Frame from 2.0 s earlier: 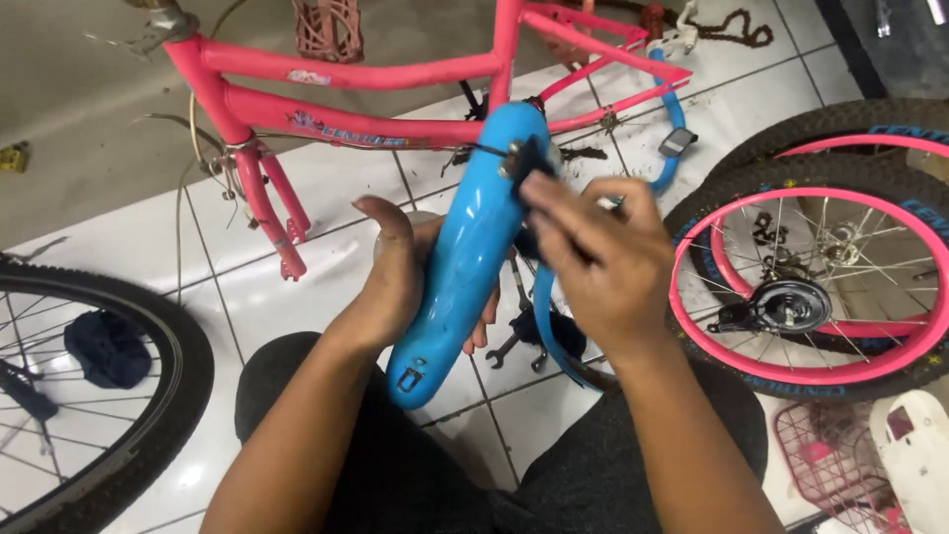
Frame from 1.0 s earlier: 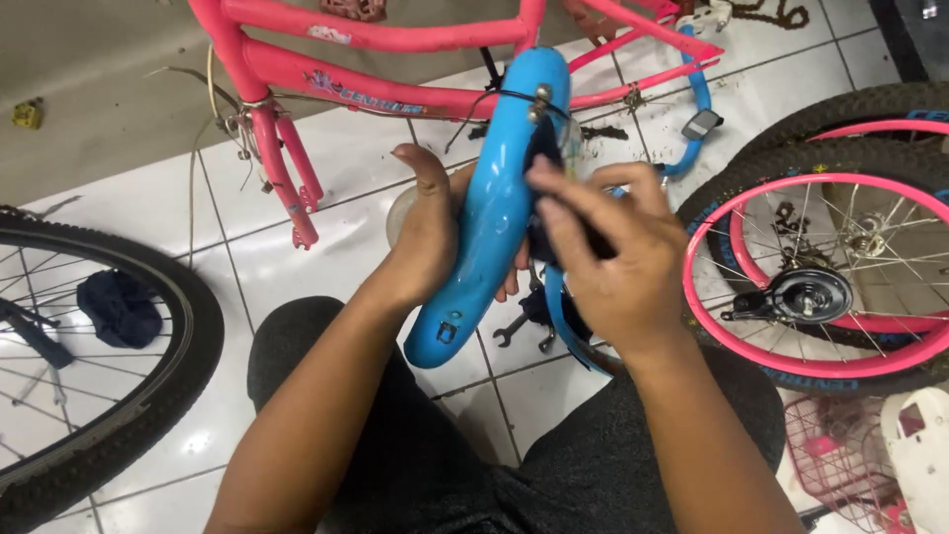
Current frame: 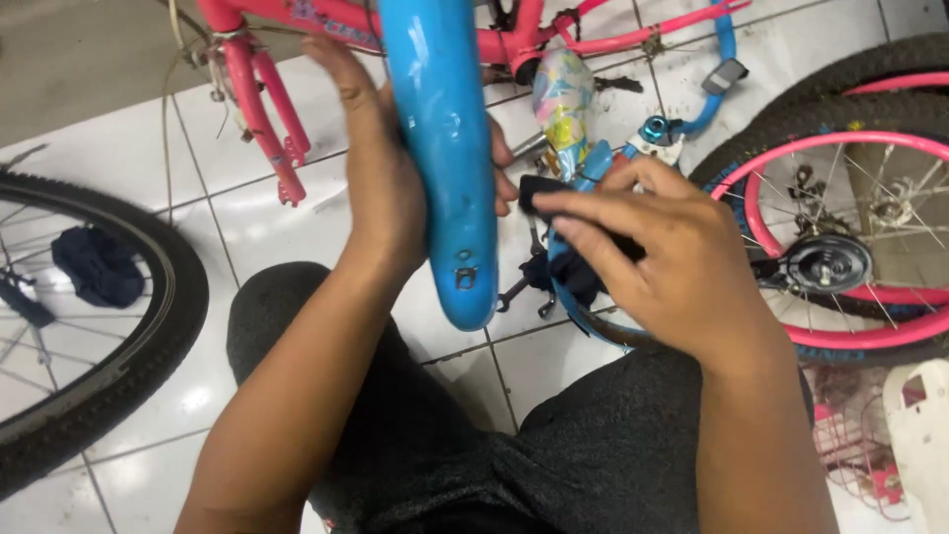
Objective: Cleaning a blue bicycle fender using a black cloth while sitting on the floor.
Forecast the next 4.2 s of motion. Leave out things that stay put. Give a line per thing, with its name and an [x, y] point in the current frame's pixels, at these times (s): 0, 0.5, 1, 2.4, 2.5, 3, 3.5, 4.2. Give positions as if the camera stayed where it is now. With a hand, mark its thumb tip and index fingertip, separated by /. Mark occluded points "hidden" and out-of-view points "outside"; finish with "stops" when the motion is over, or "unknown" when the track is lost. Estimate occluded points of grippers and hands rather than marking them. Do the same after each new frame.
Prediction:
blue bicycle fender: [445, 119] [403, 80] [350, 100] [619, 201] [606, 215] [587, 189] [559, 230] [525, 237]
black cloth: [571, 237] [532, 214] [450, 185] [671, 220] [661, 226] [645, 204] [668, 214] [727, 156]
left hand: [314, 95]/[482, 85] [256, 84]/[432, 111] [222, 92]/[407, 77] [519, 228]/[517, 221] [504, 98]/[502, 64] [553, 147]/[606, 192] [564, 133]/[593, 231] [549, 154]/[554, 199]
right hand: [564, 225]/[548, 195] [525, 196]/[519, 187] [464, 155]/[448, 128] [673, 148]/[660, 155] [662, 152]/[646, 151] [654, 108]/[622, 114] [625, 205]/[624, 162] [738, 97]/[747, 69]

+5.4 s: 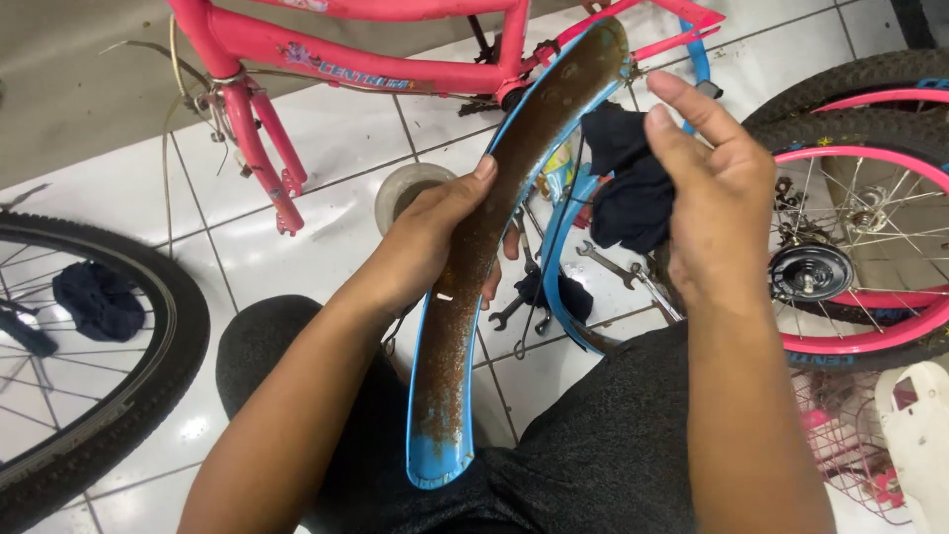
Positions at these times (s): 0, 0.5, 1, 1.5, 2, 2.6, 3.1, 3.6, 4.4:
blue bicycle fender: [474, 245] [468, 258] [456, 257] [462, 271] [448, 276] [457, 230] [435, 201] [424, 193] [386, 177]
black cloth: [629, 181] [615, 172] [534, 174] [535, 166] [540, 209] [475, 246] [447, 273] [453, 284] [511, 307]
left hand: [480, 162]/[518, 217] [482, 177]/[515, 221] [466, 167]/[492, 224] [484, 184]/[503, 227] [472, 182]/[496, 253] [464, 168]/[500, 172] [435, 128]/[465, 128] [409, 123]/[450, 125] [369, 111]/[396, 120]
right hand: [654, 122]/[656, 78] [634, 129]/[640, 90] [539, 176]/[539, 120] [541, 180]/[542, 123] [536, 187]/[587, 90] [482, 254]/[511, 159] [460, 292]/[454, 225] [443, 321]/[416, 264] [497, 265]/[490, 204]

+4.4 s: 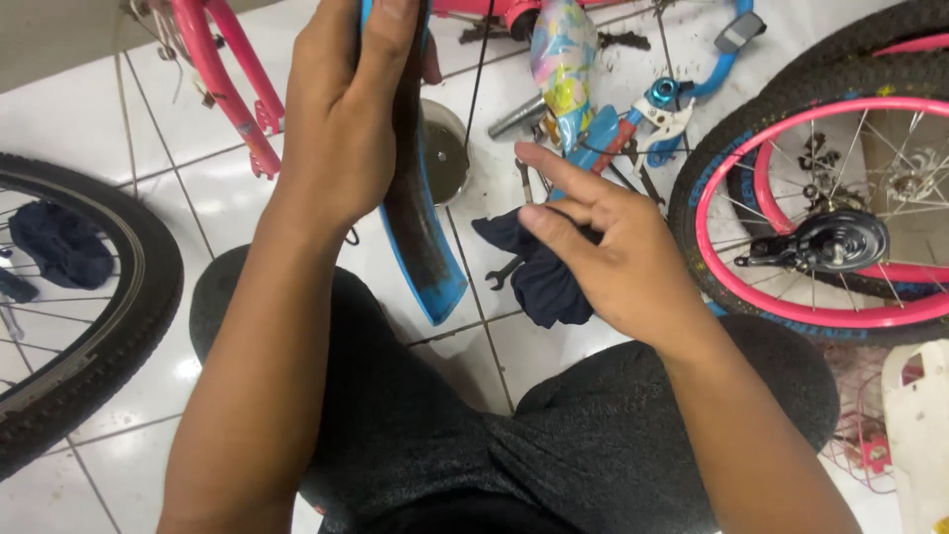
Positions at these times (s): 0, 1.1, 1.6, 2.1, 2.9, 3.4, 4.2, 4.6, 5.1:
blue bicycle fender: [408, 104] [245, 67] [258, 63] [295, 79] [331, 116] [388, 151] [389, 178] [386, 177] [379, 150]
black cloth: [541, 270] hidden [433, 145] [433, 148] [468, 140] [558, 88] [510, 84] [504, 86] [433, 188]
left hand: [393, 6]/[422, 30] outside outside [313, 13]/outside outside/[369, 39] [383, 36]/[419, 26] [393, 69]/[419, 64] [393, 65]/[417, 54] [395, 38]/outside
right hand: [529, 221]/[523, 148] [446, 165]/[445, 160] [433, 166]/[428, 150] [408, 158]/[430, 150] [451, 166]/[468, 98] [547, 101]/[590, 32] [497, 111]/outside [490, 115]/outside [442, 222]/[412, 115]

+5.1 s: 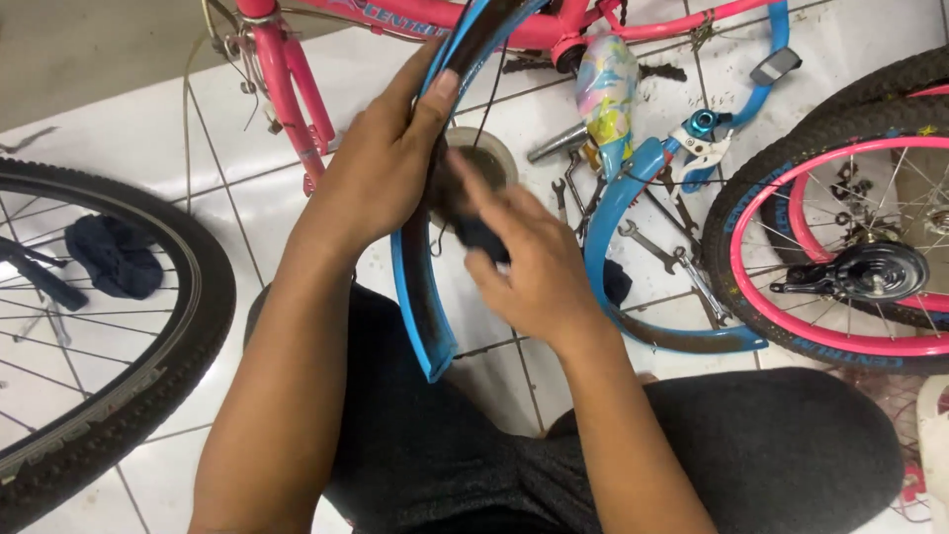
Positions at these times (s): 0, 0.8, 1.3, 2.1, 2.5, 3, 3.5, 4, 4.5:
blue bicycle fender: [421, 185] [568, 148] [638, 180] [603, 235] [593, 232] [601, 242] [623, 235] [627, 194] [663, 160]
black cloth: [472, 223] [749, 233] [755, 219] [719, 265] [735, 180] [765, 136] [762, 227] [789, 244] [703, 296]
left hand: [445, 84]/[440, 38] [578, 186]/[543, 100] [647, 234]/[599, 122] [576, 164]/[623, 280] [576, 154]/[591, 260] [566, 161]/[591, 278] [543, 128]/[680, 217] [583, 92]/[674, 157] [698, 97]/[710, 94]
right hand: [478, 254]/[456, 154] [759, 165]/[719, 140] [771, 135]/[726, 125] [700, 167]/[650, 172] [673, 155]/[657, 93] [672, 186]/[657, 131] [677, 207]/[718, 106] [638, 264]/[745, 192] [626, 356]/[597, 306]

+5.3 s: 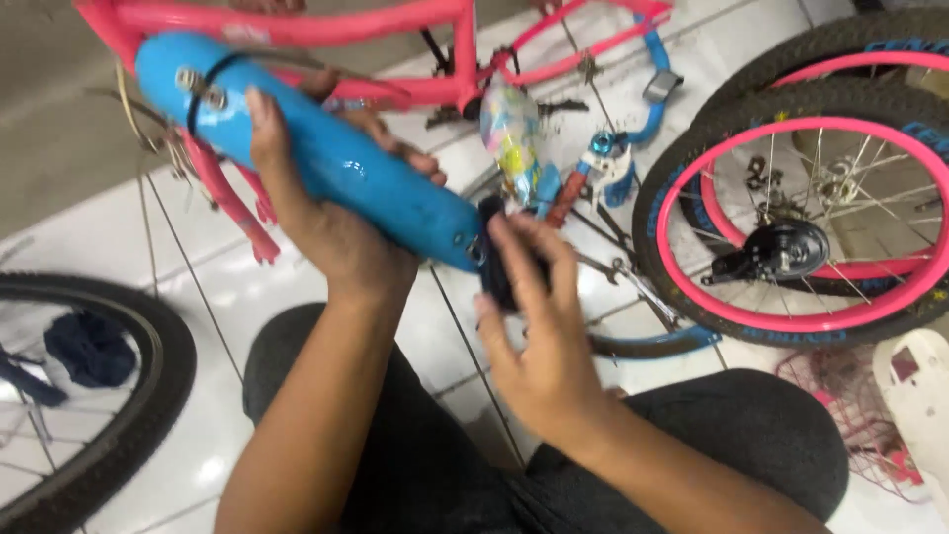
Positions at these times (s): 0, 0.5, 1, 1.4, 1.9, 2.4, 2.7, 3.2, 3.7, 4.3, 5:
blue bicycle fender: [326, 156] [214, 182] [162, 198] [102, 209] [127, 203] [293, 198] [362, 207] [438, 189] [532, 264] [563, 286] [569, 301]
black cloth: [504, 255] [435, 215] [384, 205] [393, 206] [396, 205] [440, 223] stops
black cloth: [537, 285] [537, 285] [537, 285] hidden hidden hidden [556, 273] [512, 274] [596, 147] [664, 180] [691, 201]
left hand: [258, 127]/[335, 69] [48, 166]/[159, 97] outside outside/[63, 107] [35, 154]/[193, 174] [272, 159]/[322, 131] [353, 170]/[385, 155] [388, 152]/[473, 186] [461, 208]/[560, 267] [512, 249]/[568, 308] [528, 256]/[578, 322]
right hand: [475, 305]/[493, 220] [440, 271]/[407, 200] [414, 254]/[380, 189] [409, 226]/[388, 187] [423, 231]/[407, 220] [551, 286]/[512, 264] [527, 275]/[527, 263] [542, 265]/[542, 253] [520, 247]/[541, 219] [586, 214]/[565, 190] [652, 131]/[652, 206]

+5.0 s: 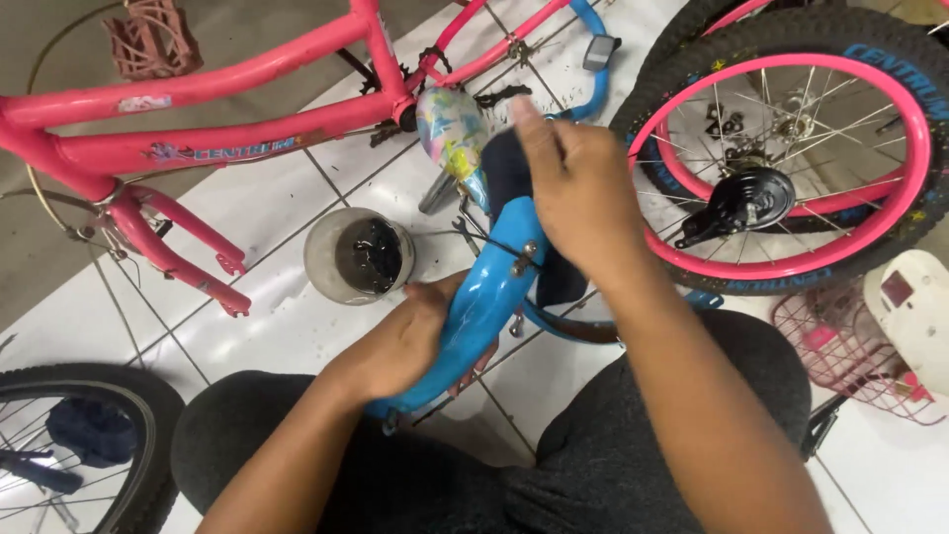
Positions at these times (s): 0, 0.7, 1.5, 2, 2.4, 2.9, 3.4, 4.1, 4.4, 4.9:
blue bicycle fender: [482, 304] [478, 318] [445, 300] [476, 284] [474, 293] [412, 287] [372, 277] [369, 268] [392, 289] [437, 298]
black cloth: [522, 193] [504, 187] [471, 166] [457, 208] [466, 227] [385, 220] [331, 236] [343, 244] [347, 270] [380, 240]
left hand: [412, 274]/[509, 319] [404, 303]/[512, 336] [339, 245]/[485, 281] [407, 259]/[509, 256] [389, 278]/[499, 256] [273, 280]/[444, 224] [205, 263]/[412, 213] [226, 234]/[418, 185] [264, 217]/[421, 191] [367, 209]/[445, 191]
right hand: [520, 114]/[551, 187] [524, 151]/[495, 153] [531, 194]/[496, 149] [509, 236]/[485, 212] [497, 272]/[468, 240] [449, 249]/[410, 223] [422, 252]/[372, 248] [435, 255]/[386, 242] [430, 290]/[377, 270] [448, 259]/[406, 235]

